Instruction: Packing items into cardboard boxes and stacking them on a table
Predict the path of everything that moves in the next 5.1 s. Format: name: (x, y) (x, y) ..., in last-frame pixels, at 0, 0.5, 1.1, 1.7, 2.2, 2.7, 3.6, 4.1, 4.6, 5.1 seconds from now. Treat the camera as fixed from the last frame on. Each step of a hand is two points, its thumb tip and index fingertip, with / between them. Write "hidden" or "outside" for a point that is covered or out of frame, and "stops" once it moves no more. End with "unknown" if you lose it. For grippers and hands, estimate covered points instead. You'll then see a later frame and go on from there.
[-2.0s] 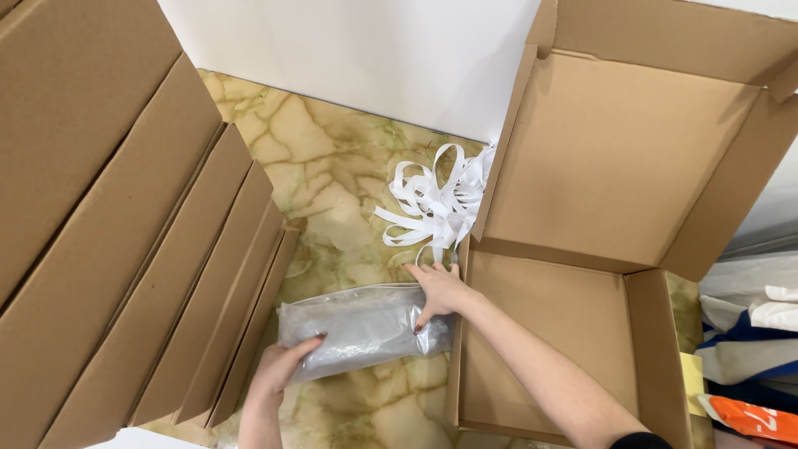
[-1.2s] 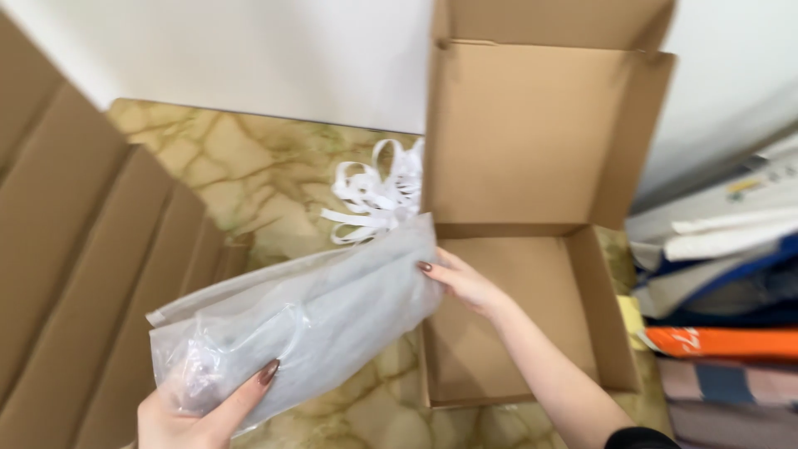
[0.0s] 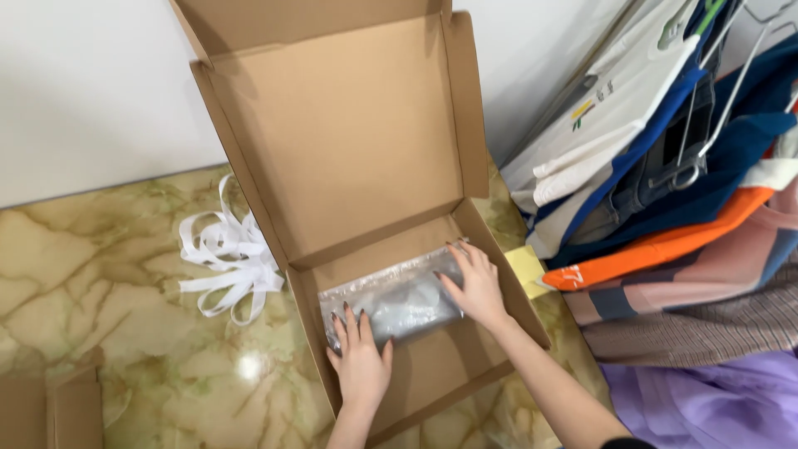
grey garment in clear plastic bag: (397, 303) (415, 308) (415, 308) hidden hidden hidden hidden hidden hidden hidden
brown cardboard mailer box: (374, 237) (377, 219) (364, 198) (400, 348) (384, 342) (384, 328) (380, 324) (360, 317) (334, 249) (325, 257)
left hand: (389, 341)/(364, 315) (276, 197)/(257, 224) (230, 234)/(237, 253) outside outside outside/(318, 434) outside/(279, 418) (116, 420)/(148, 350) (88, 308)/(109, 275) (155, 314)/(112, 272)
right hand: (441, 276)/(448, 247) (469, 135)/(478, 141) (485, 160)/(497, 193) (545, 316)/(563, 269) (540, 376)/(520, 337) (531, 365)/(510, 323) (522, 329)/(510, 291) (535, 225)/(497, 207) (496, 169)/(466, 145) (468, 207)/(464, 150)

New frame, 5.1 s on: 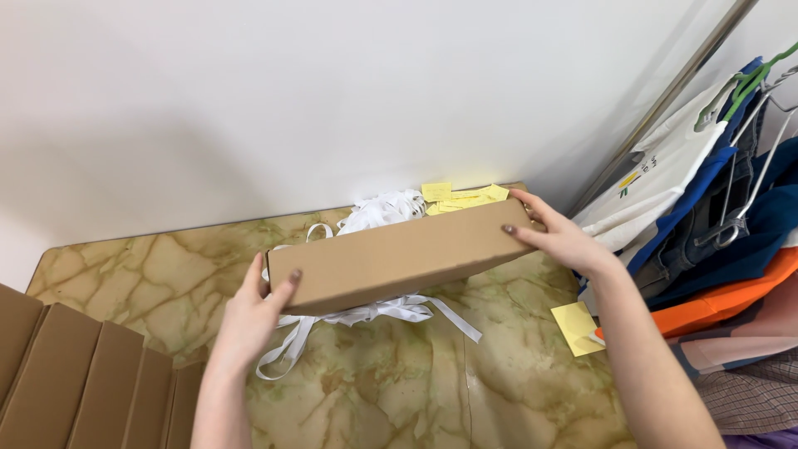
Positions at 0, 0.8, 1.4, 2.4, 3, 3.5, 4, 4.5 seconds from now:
brown cardboard mailer box: (399, 258) (411, 355) (408, 355) (433, 352) (456, 366) outside outside hidden
left hand: (296, 272)/(263, 251) (302, 420)/(296, 404) (335, 421)/(332, 415) (320, 437)/(308, 405) outside/(249, 412) outside unknown
right hand: (509, 228)/(508, 190) (536, 345)/(533, 316) (505, 358)/(502, 348) (561, 343)/(548, 323) (629, 330)/(591, 294) outside/(690, 438) outside unknown

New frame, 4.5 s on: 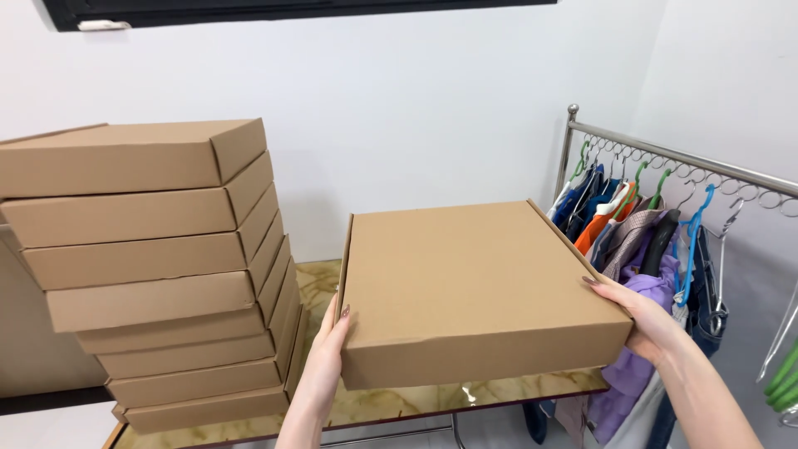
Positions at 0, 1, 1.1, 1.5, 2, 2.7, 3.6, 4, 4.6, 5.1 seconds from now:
brown cardboard mailer box: (468, 289) (482, 336) (489, 338) (467, 311) (187, 218) (14, 124) (76, 93) (86, 106) (89, 106) hidden
left hand: (346, 311)/(339, 291) (283, 401)/(282, 349) (282, 404)/(281, 347) (178, 392)/(221, 314) outside outside outside outside outside/(3, 91) outside/(4, 154)
right hand: (594, 284)/(576, 274) (658, 325)/(629, 307) (668, 320)/(639, 301) (668, 280)/(637, 265) (447, 172)/(434, 169) (190, 87)/(200, 85) (170, 53)/(177, 60) (154, 67)/(187, 62) (163, 58)/(194, 74) (224, 128)/(237, 120)

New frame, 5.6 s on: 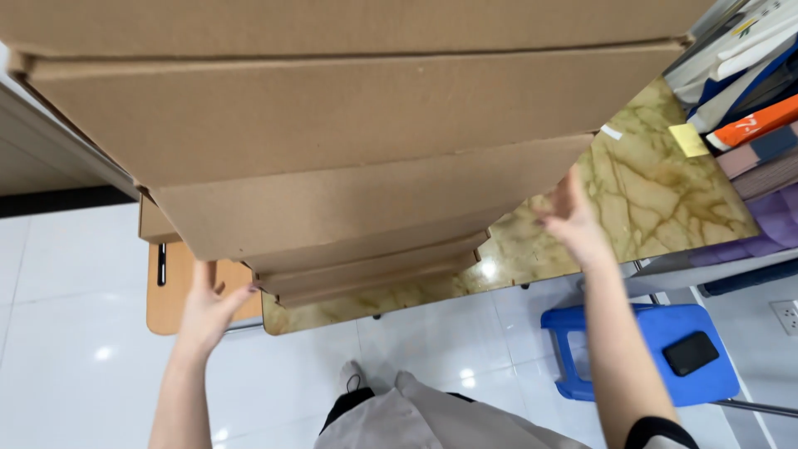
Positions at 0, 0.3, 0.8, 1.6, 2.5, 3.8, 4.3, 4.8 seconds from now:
stack of brown cardboard boxes: (368, 162) (363, 170) (358, 188) (362, 181) (363, 149) (357, 104) (348, 83) (342, 61)
left hand: (263, 285)/(203, 232) (305, 313)/(263, 272) (312, 304)/(280, 291) (314, 306)/(282, 308) (311, 274)/(281, 278) (301, 209)/(272, 213) (298, 190)/(271, 198) (298, 167)/(269, 173)
right hand: (529, 221)/(572, 154) (463, 274)/(484, 218) (447, 276)/(463, 241) (455, 274)/(470, 255) (446, 244)/(460, 228) (432, 194)/(446, 184) (414, 165)/(435, 161) (411, 148)/(436, 144)

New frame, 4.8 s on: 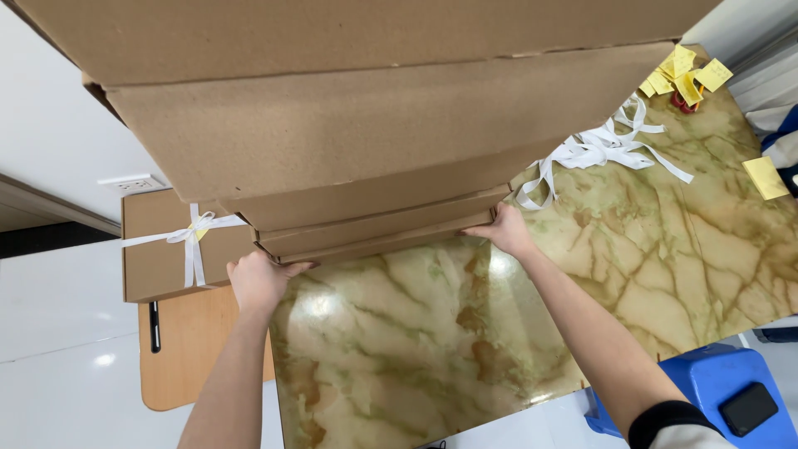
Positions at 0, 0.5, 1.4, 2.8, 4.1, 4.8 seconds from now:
stack of brown cardboard boxes: (368, 131) (361, 114) (356, 107) outside stops
left hand: (315, 269)/(276, 277) (315, 249)/(274, 253) (312, 235)/(275, 237) (336, 307)/(302, 284) (485, 302)/(464, 285) (546, 242)/(541, 214)
right hand: (456, 234)/(487, 226) (453, 211)/(482, 206) (453, 197)/(486, 189) (566, 277)/(558, 248) (571, 286)/(561, 265) (622, 240)/(610, 230)

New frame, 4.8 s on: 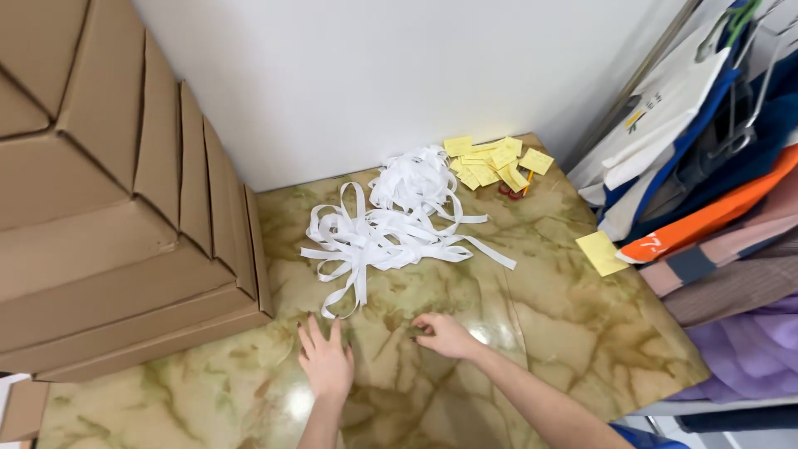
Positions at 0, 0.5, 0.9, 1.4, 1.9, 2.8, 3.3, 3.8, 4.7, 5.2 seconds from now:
long white ribbon: (380, 243) (377, 246) (380, 262) (409, 278) (462, 305) (432, 293) (456, 311) (452, 309) (462, 293) (426, 327)
left hand: (345, 347)/(337, 320) (334, 337)/(338, 332) (393, 345)/(391, 343) (413, 380)/(407, 387) (449, 306)/(457, 291) (289, 329)/(283, 354) (446, 302)/(439, 276) (416, 313)/(418, 320) (220, 356)/(227, 359) (240, 374)/(235, 381)
right hand: (417, 338)/(413, 327) (414, 326)/(411, 322) (383, 313)/(383, 321) (431, 281)/(436, 291) (478, 307)/(473, 315) (574, 245)/(583, 252) (480, 294)/(479, 293) (484, 302)/(489, 304) (714, 177)/(726, 200) (579, 273)/(579, 271)

